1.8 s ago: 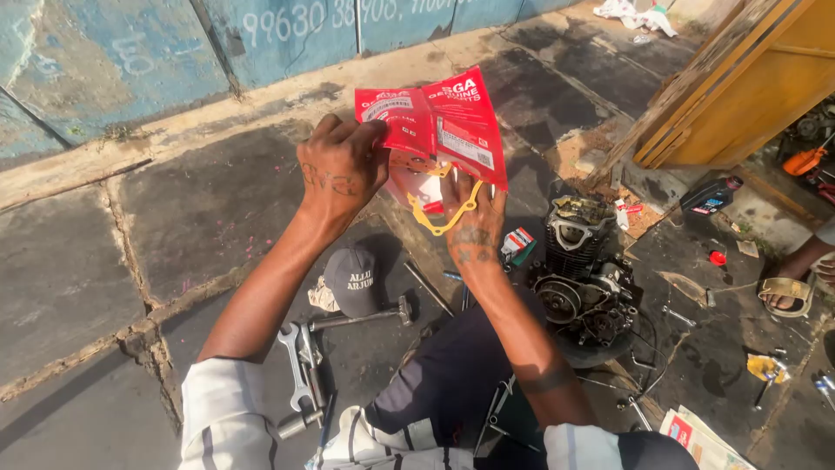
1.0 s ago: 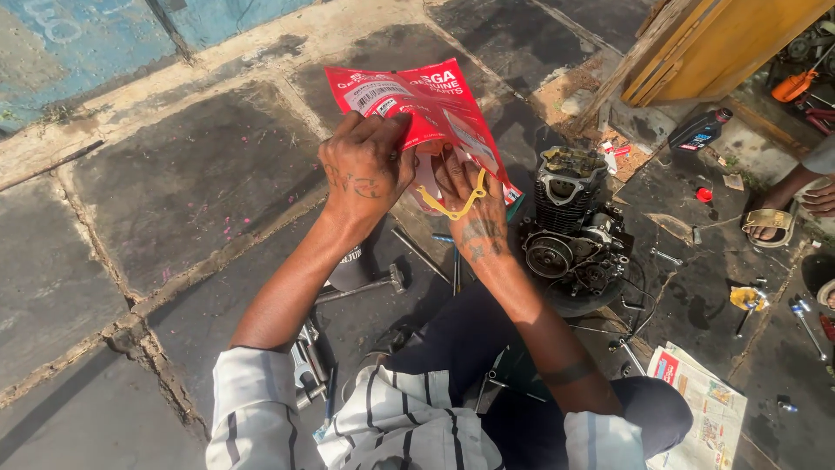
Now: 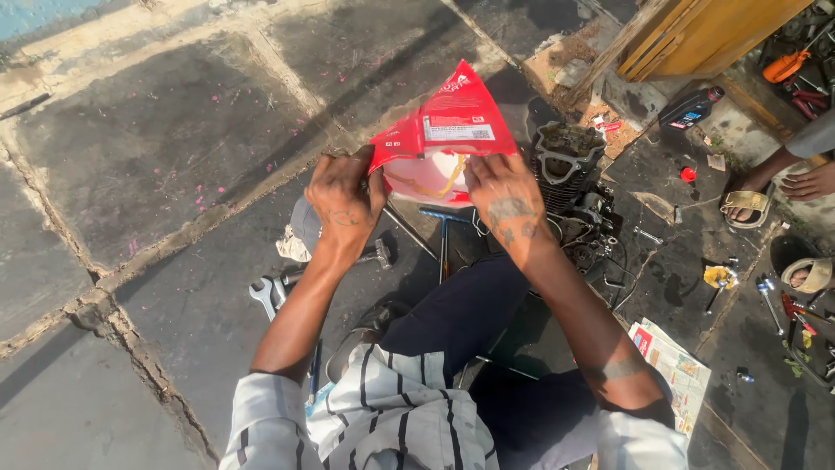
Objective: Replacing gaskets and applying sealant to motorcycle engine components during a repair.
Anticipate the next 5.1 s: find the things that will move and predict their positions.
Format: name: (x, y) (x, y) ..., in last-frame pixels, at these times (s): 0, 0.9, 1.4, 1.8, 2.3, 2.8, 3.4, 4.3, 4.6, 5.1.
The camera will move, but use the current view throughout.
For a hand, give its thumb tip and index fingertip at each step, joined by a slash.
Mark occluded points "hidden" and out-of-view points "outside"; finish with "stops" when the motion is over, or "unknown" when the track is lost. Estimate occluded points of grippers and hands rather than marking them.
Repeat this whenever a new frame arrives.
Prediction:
red SGA parts packet: (441, 141) (441, 63) (466, 55) (472, 56) (458, 137) (461, 146) (468, 194) (368, 194) stops
small green and yellow gasket: hidden hidden hidden hidden hidden hidden hidden (623, 272) (607, 266) (604, 236)
small metal chain tensioner: hidden hidden hidden hidden hidden hidden hidden hidden (451, 154) (565, 238)
large thin yellow gasket: (446, 180) (465, 151) (479, 105) (488, 103) hidden hidden hidden hidden hidden hidden
left hand: (376, 160)/(373, 140) (437, 95)/(448, 56) (440, 38)/(447, 7) (450, 48)/(456, 12) (436, 93)/(444, 67) (467, 154)/(482, 125) (444, 154)/(450, 137) (363, 207)/(363, 212) (452, 131)/(463, 141) (563, 219)/(578, 229)
right hand: (482, 179)/(476, 157) (473, 177)/(478, 140) (487, 137)/(489, 113) (491, 135)/(496, 110) (484, 194)/(490, 177) (468, 148)/(468, 128) (479, 197)/(476, 183) (626, 292)/(618, 275) (614, 283)/(607, 273) (595, 255)/(610, 242)

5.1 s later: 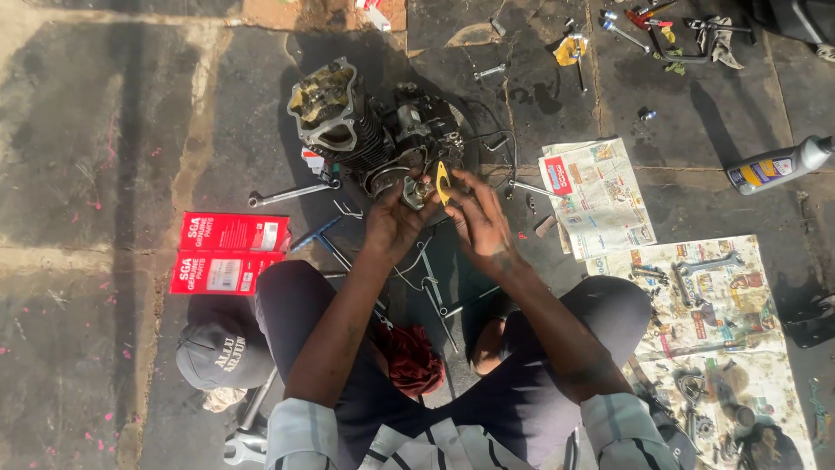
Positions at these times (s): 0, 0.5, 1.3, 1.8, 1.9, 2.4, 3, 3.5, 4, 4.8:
small green and yellow gasket: (442, 183) (428, 188) (448, 192) (460, 215) (457, 214) (446, 213) (420, 209) (402, 206) (409, 223) (409, 228)
small metal chain tensioner: (416, 193) (420, 192) (438, 193) (449, 204) (451, 206) (433, 206) (413, 207) (398, 208) (406, 226) (411, 228)
left hand: (398, 179)/(419, 173) (405, 181)/(426, 171) (422, 182)/(441, 167) (448, 214)/(456, 185) (452, 223)/(464, 195) (433, 214)/(440, 188) (409, 191)/(424, 180) (390, 202)/(403, 192) (389, 220)/(402, 207) (393, 218)/(411, 201)
right hand: (450, 209)/(452, 186) (447, 214)/(432, 190) (439, 216)/(459, 203) (466, 196)/(471, 182) (458, 206)/(457, 187) (476, 196)/(479, 189) (394, 221)/(405, 175) (390, 218)/(393, 183) (401, 233)/(407, 212) (422, 237)/(418, 220)

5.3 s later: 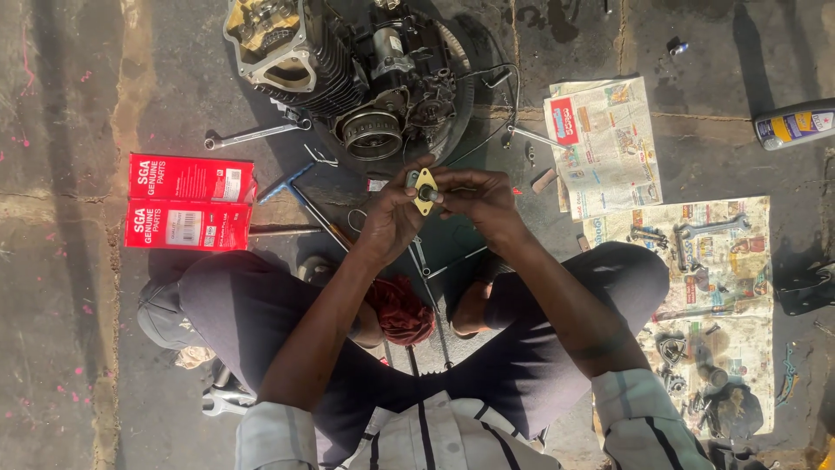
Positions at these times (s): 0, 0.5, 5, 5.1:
small green and yellow gasket: (425, 192) (427, 195) (393, 133) (404, 134)
right hand: (439, 198)/(435, 177) (439, 196)/(431, 181) (404, 141)/(407, 135) (411, 146)/(416, 137)

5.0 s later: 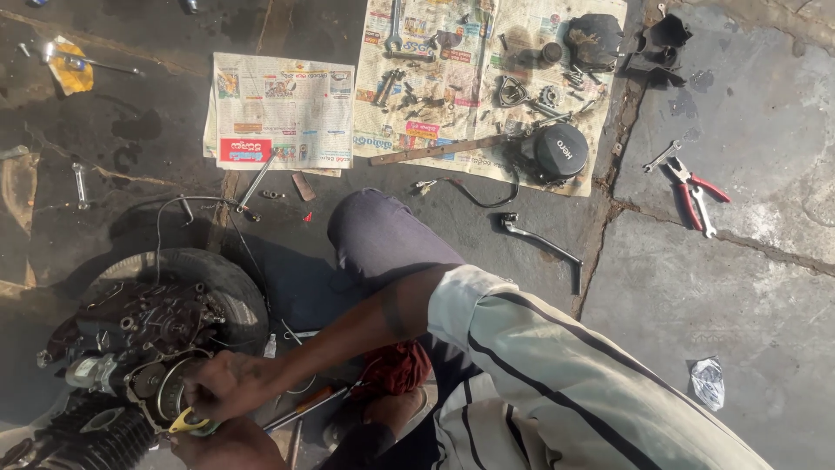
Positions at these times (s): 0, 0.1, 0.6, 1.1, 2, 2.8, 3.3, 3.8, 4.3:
small green and yellow gasket: (187, 422) (189, 416) (188, 414) (206, 415) (199, 422) (214, 405) (201, 406) (199, 402) (205, 400)
small metal chain tensioner: hidden hidden (206, 418) (209, 416) (199, 428) (218, 405) (199, 416) (203, 406) (208, 400)
right hand: (200, 410)/(196, 400) (205, 409)/(198, 398) (216, 411)/(204, 406) (233, 422)/(218, 413) (216, 410)/(200, 400) (228, 397)/(193, 390) (220, 400)/(180, 398) (196, 391)/(181, 391) (200, 386)/(196, 383)

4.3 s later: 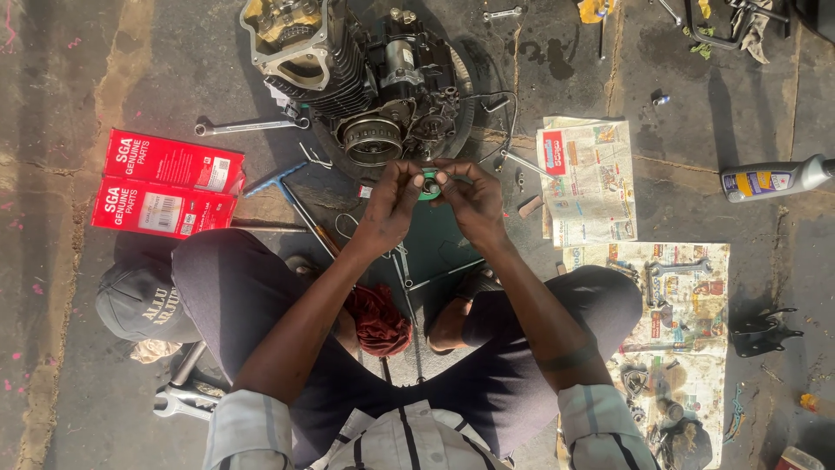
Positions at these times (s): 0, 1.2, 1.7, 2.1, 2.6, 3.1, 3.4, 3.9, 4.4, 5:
small green and yellow gasket: (429, 184) (422, 188) (421, 189) (419, 185) (424, 179) (431, 180) (424, 187) (469, 137) (495, 84) (464, 127)
small metal chain tensioner: (429, 187) (424, 190) (421, 192) (419, 188) (423, 185) (429, 181) (425, 190) (418, 203) (427, 221) (420, 201)
left hand: (418, 179)/(421, 179) (412, 178)/(416, 185) (411, 177)/(415, 185) (409, 174)/(414, 182) (411, 172)/(414, 178) (412, 170)/(426, 172) (412, 186)/(415, 167) (434, 212)/(428, 200) (436, 228)/(430, 210) (424, 188)/(428, 187)
right hand: (439, 177)/(437, 172) (433, 177)/(433, 180) (432, 176)/(434, 180) (431, 175)/(433, 177) (434, 182)/(430, 174) (447, 179)/(441, 176) (439, 183)/(436, 180) (481, 136)/(481, 137) (514, 82)/(508, 84) (478, 133)/(483, 107)

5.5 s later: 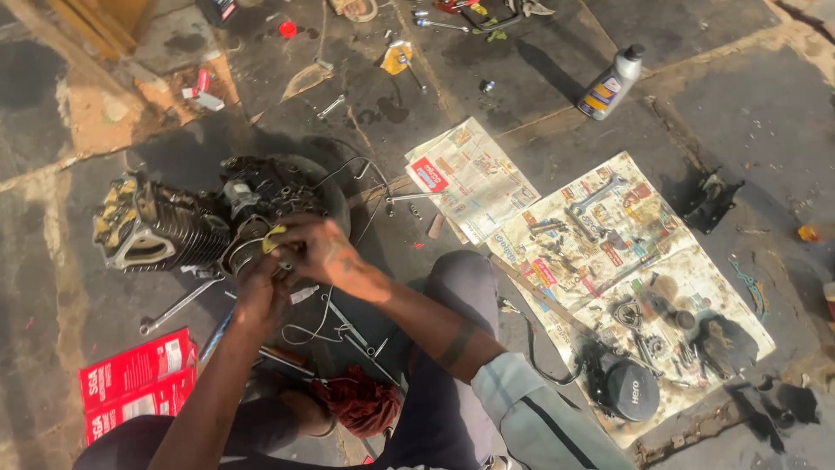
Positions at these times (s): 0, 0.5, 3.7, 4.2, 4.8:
small green and yellow gasket: (274, 239) (281, 251) hidden (279, 270) (299, 261)
small metal chain tensioner: (283, 265) hidden hidden hidden (307, 261)
right hand: (277, 252)/(268, 237) (284, 264)/(278, 252) unknown

